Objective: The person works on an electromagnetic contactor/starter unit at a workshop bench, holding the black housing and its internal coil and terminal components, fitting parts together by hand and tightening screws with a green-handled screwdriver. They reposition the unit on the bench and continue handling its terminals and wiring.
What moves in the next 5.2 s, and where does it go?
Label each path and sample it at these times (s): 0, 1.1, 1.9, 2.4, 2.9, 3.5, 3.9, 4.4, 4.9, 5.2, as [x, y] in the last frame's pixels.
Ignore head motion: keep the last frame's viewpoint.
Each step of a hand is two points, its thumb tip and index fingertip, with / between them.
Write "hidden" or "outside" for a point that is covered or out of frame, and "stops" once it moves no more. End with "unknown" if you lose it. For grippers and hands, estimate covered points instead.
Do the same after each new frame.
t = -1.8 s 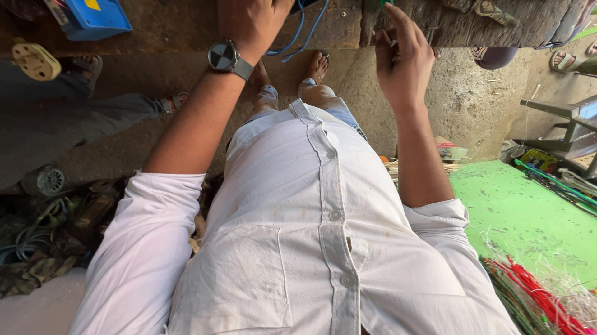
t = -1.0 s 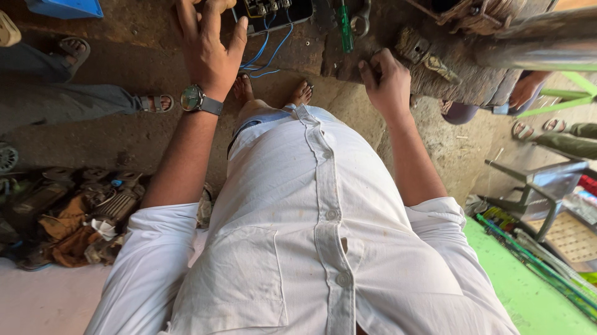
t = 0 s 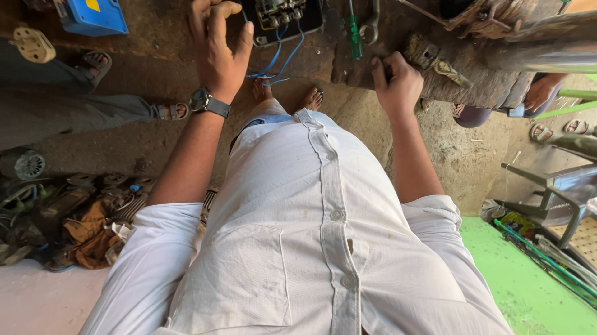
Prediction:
small dark contactor terminal piece: hidden [344, 31] [344, 31] [344, 31] [344, 31] [352, 35] [356, 38] [309, 42] [304, 32] [302, 24]
left hand: [254, 20]/[239, 4] [255, 15]/outside outside outside outside [252, 6]/outside [258, 12]/[242, 7] [297, 49]/[292, 33] [284, 41]/[277, 31] [281, 32]/[271, 27]
right hand: [374, 52]/[385, 63] [395, 47]/[397, 65] [396, 49]/[400, 69] [397, 48]/[401, 67] [395, 48]/[400, 66] [347, 37]/[360, 22] [365, 28]/[368, 24] [333, 47]/[334, 40] [329, 37]/[332, 29] [327, 22]/[331, 23]

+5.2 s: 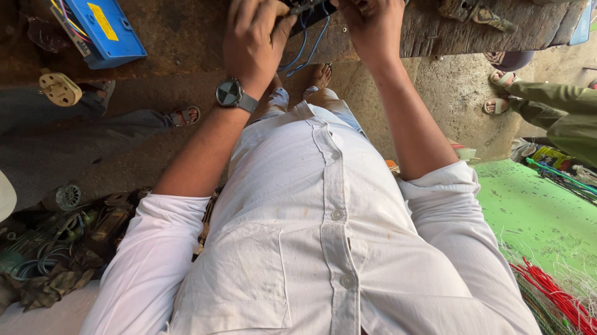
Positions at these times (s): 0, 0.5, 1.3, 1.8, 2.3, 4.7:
right hand: outside outside outside [337, 1]/outside [338, 2]/[340, 2] [335, 2]/[341, 8]

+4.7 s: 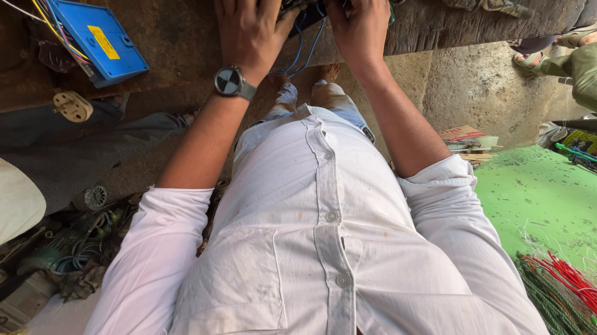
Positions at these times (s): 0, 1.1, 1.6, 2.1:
left hand: [292, 7]/outside [280, 14]/outside unknown

